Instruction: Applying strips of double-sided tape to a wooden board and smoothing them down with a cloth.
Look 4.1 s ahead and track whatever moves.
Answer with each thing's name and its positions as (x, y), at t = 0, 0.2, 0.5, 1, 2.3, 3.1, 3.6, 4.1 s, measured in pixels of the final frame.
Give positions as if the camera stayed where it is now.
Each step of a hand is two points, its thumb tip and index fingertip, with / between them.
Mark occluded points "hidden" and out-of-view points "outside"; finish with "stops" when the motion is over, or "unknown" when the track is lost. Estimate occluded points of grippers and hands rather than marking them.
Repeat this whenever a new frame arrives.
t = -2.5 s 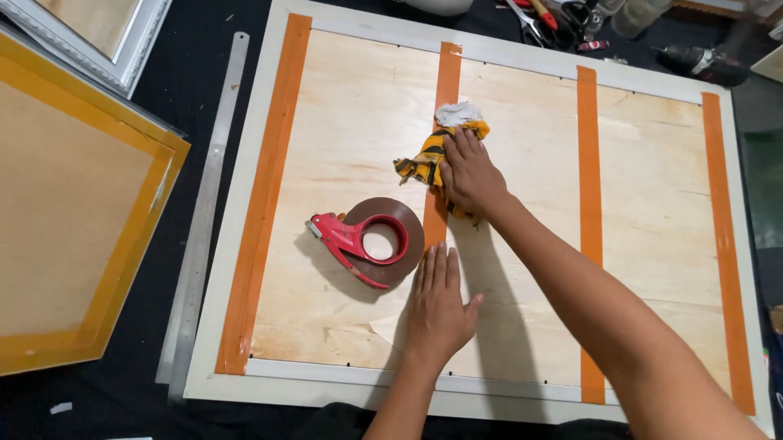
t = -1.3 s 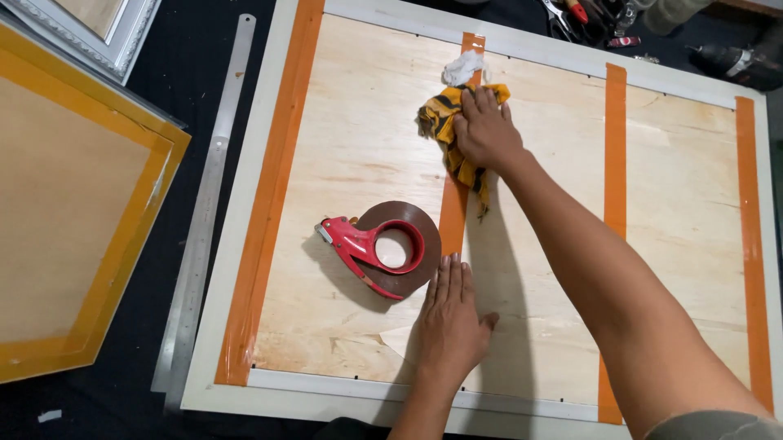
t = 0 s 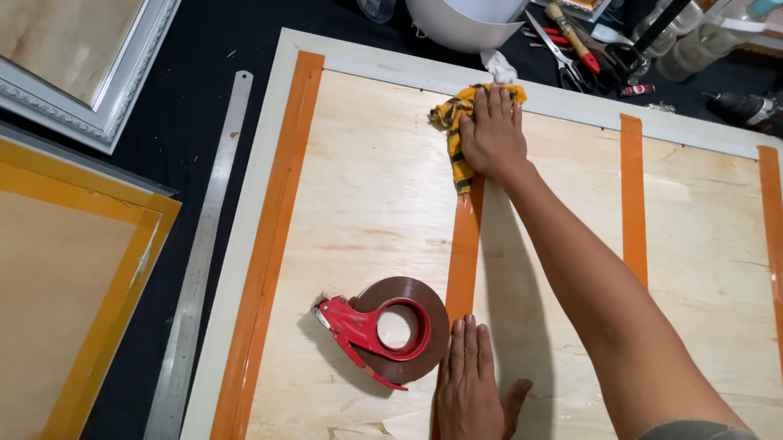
yellow and black striped cloth: (462, 122) (461, 124) (460, 112) (458, 111) outside (633, 420) (639, 343) outside
crumpled white tissue: (498, 65) (498, 65) (498, 65) (498, 65) (455, 371) outside outside outside
left hand: (527, 377)/(481, 324) (522, 371)/(481, 322) (523, 369)/(480, 321) (523, 366)/(479, 320) outside/(504, 424) outside outside outside
right hand: (463, 116)/(480, 89) (463, 119)/(480, 95) (461, 109)/(477, 82) (458, 107)/(473, 79) outside outside/(612, 435) (639, 387)/(636, 343) outside

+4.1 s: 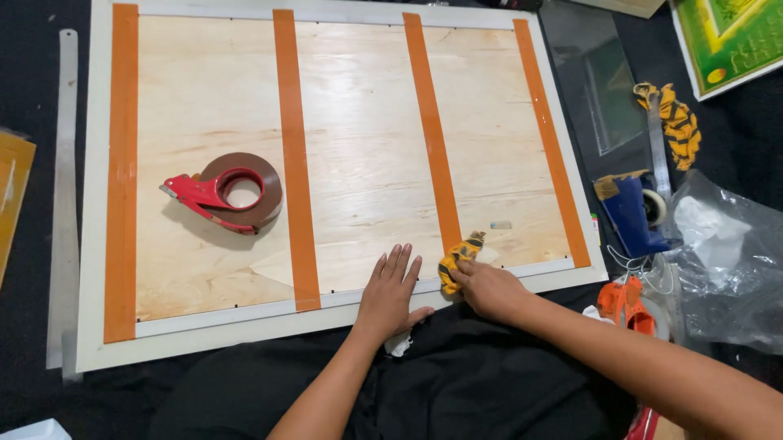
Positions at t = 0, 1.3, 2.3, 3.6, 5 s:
yellow and black striped cloth: (459, 262) (421, 87) (424, 65) (512, 283) (596, 251)
crumpled white tissue: (398, 345) hidden hidden (422, 311) (381, 329)
left hand: (433, 311)/(420, 259) (425, 290)/(421, 256) (441, 305)/(422, 259) (455, 319)/(443, 269) (469, 308)/(461, 275)
right hand: (465, 293)/(450, 271) (418, 96)/(427, 77) (423, 80)/(420, 59) (529, 247)/(520, 249) (587, 280)/(578, 259)

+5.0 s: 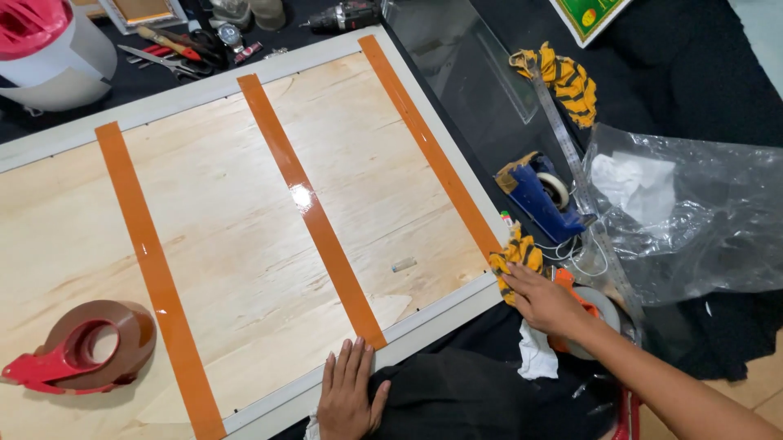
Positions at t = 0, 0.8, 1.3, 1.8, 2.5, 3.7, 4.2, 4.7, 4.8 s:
yellow and black striped cloth: (516, 259) (417, 105) (372, 67) (440, 137) (531, 230) (137, 400) (206, 380) outside outside
red tape dispenser with brown tape roll: (86, 350) (86, 350) (86, 350) (86, 350) (86, 350) (118, 324) (219, 296) (211, 315) (223, 321)
crumpled white tissue: (312, 428) hidden hidden hidden outside outside stops
right hand: (515, 294)/(503, 272) (405, 124)/(408, 110) (371, 55)/(372, 51) (431, 158)/(426, 144) (539, 220)/(537, 206) (112, 404)/(98, 350) (183, 384)/(207, 342) (87, 431)/(117, 386) outside/(40, 417)

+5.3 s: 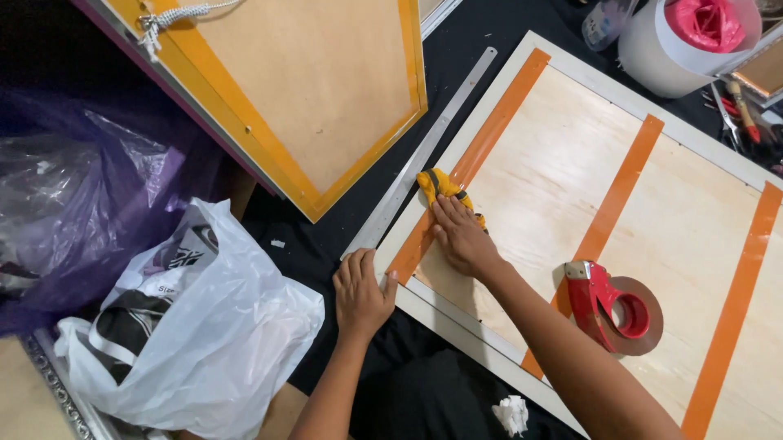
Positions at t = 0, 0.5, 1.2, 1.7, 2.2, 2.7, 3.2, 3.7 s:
yellow and black striped cloth: (445, 192) (465, 175) (477, 152) (525, 80) (545, 52) (504, 121) (461, 312) (411, 320)
left hand: (393, 269)/(373, 250) (396, 269)/(375, 249) (478, 226)/(444, 196) (495, 224)/(452, 201) (496, 222)/(448, 199) (484, 187)/(435, 181) (461, 258)/(435, 247) (396, 319)/(377, 307)
right hand: (432, 230)/(432, 205) (435, 216)/(444, 189) (459, 188)/(459, 160) (504, 95)/(513, 80) (532, 57)/(542, 44) (471, 149)/(475, 135) (431, 334)/(426, 328) (631, 367)/(628, 346)

